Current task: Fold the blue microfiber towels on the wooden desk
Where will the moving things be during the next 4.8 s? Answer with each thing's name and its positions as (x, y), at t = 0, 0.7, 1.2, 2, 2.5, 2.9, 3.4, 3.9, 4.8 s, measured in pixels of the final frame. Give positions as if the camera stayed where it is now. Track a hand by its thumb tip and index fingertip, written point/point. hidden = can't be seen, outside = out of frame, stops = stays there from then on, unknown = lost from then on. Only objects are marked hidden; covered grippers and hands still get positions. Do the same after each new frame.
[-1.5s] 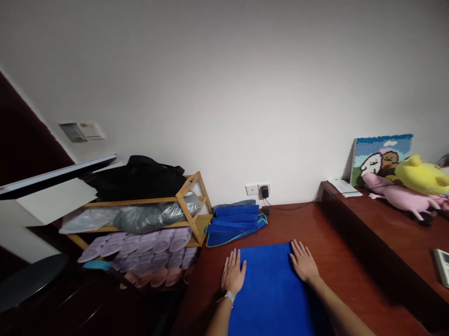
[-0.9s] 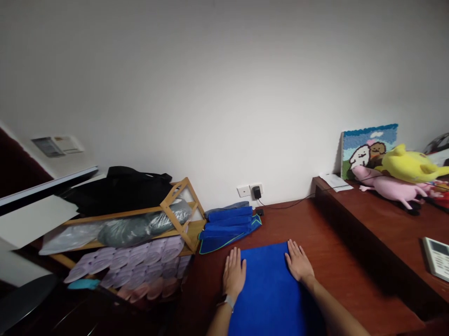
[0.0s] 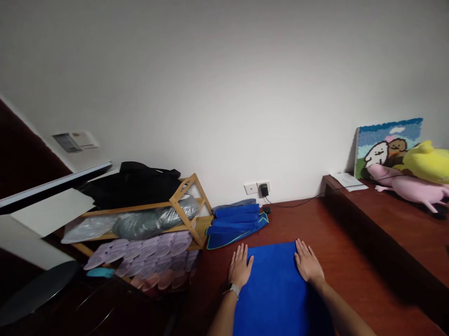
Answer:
left hand: (252, 256)/(247, 245) (252, 256)/(247, 244) (252, 256)/(247, 244) (252, 256)/(248, 244) (252, 255)/(248, 244) (252, 255)/(248, 244) (270, 254)/(266, 239) (286, 260)/(281, 245) (241, 265)/(238, 251)

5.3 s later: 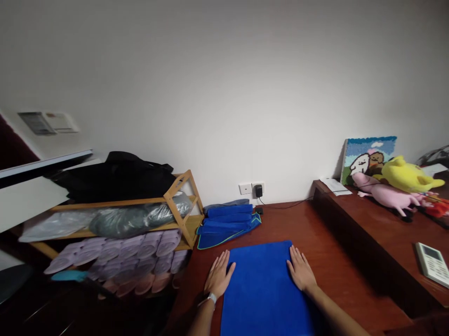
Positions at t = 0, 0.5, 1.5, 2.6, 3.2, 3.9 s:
left hand: (234, 262)/(230, 249) (233, 255)/(230, 245) (234, 287)/(226, 270) (264, 277)/(256, 261) (240, 300)/(232, 280) (237, 299)/(229, 281)
right hand: (288, 259)/(290, 247) (288, 258)/(290, 246) (289, 260)/(291, 248) (295, 286)/(297, 268) (295, 286)/(297, 268) (302, 308)/(301, 285)

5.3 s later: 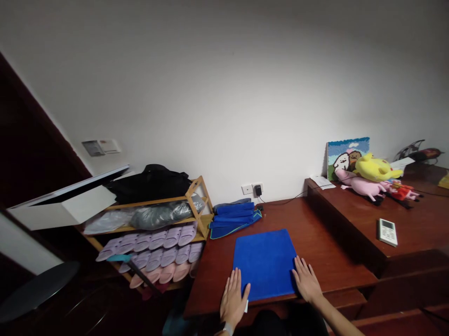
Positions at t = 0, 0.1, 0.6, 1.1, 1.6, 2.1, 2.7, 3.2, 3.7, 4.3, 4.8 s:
left hand: (248, 284)/(240, 268) (248, 284)/(240, 267) (240, 280)/(237, 268) (294, 260)/(290, 248) (242, 265)/(236, 254) (242, 265)/(236, 254) (242, 266)/(235, 254) (284, 243)/(282, 233) (248, 242)/(243, 234) (228, 272)/(223, 263) (227, 270)/(225, 261)
right hand: (293, 269)/(293, 257) (290, 262)/(291, 251) (288, 259)/(290, 248) (289, 264)/(287, 251) (289, 260)/(290, 248) (285, 243)/(284, 235) (282, 238)/(283, 230) (283, 239)/(282, 231) (282, 238)/(283, 230) (283, 239)/(284, 231) (290, 258)/(291, 247)

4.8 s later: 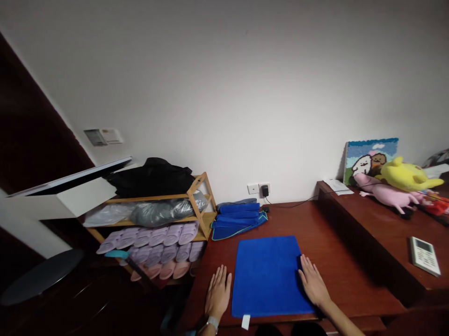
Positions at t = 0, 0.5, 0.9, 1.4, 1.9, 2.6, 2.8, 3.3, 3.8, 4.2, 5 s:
left hand: (229, 277)/(227, 266) (270, 273)/(267, 259) (293, 285)/(287, 268) (248, 293)/(238, 275) (247, 291)/(239, 273) (274, 299)/(267, 278) (245, 298)/(240, 279) (244, 299)/(240, 279) (298, 296)/(293, 273) (288, 295)/(283, 274) (241, 293)/(241, 275)
right hand: (299, 270)/(300, 257) (299, 276)/(300, 262) (300, 277)/(300, 262) (301, 278)/(301, 263) (300, 290)/(301, 273) (301, 290)/(302, 273) (301, 290)/(302, 273) (303, 287)/(303, 271) (301, 289)/(301, 271) (301, 288)/(301, 271) (297, 272)/(297, 258)

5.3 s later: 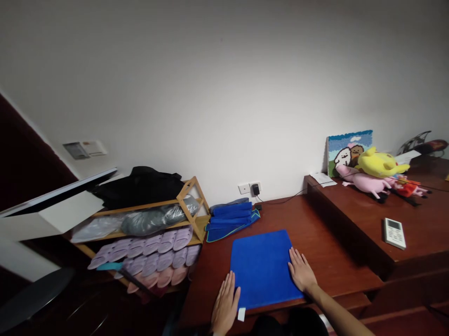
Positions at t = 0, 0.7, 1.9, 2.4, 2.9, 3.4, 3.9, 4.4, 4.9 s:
left hand: (236, 291)/(234, 273) (282, 269)/(277, 254) (237, 275)/(232, 261) (285, 259)/(281, 246) (233, 263)/(229, 253) (232, 263)/(230, 253) (230, 259)/(228, 250) (285, 243)/(280, 231) (243, 247)/(239, 239)
right hand: (289, 264)/(289, 252) (290, 265)/(288, 252) (285, 250)/(285, 240) (285, 251)/(284, 240) (284, 249)/(285, 240) (282, 241)/(283, 232) stops

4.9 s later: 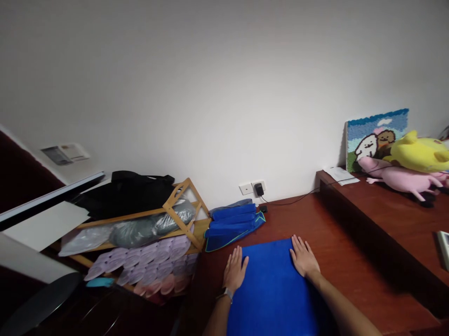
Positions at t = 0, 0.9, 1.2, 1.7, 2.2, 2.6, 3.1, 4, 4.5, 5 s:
blue microfiber towel with white tag: (269, 287) (269, 287) (269, 287) (269, 287) (269, 287) (269, 287) (274, 289) (308, 221) stops
left hand: (246, 258)/(242, 246) (222, 289)/(221, 277) (221, 289)/(221, 277) (223, 316)/(228, 301) outside/(237, 317) outside/(232, 323) (205, 303)/(209, 292) (209, 300)/(210, 292) (209, 303)/(210, 294) (209, 306)/(211, 295)
right hand: (291, 250)/(291, 238) (291, 252)/(293, 239) (294, 256)/(294, 242) outside/(316, 327) outside/(317, 325) (315, 331)/(308, 315) (258, 312)/(261, 289) (302, 232)/(302, 222) (278, 227)/(275, 223) (245, 236)/(243, 231)

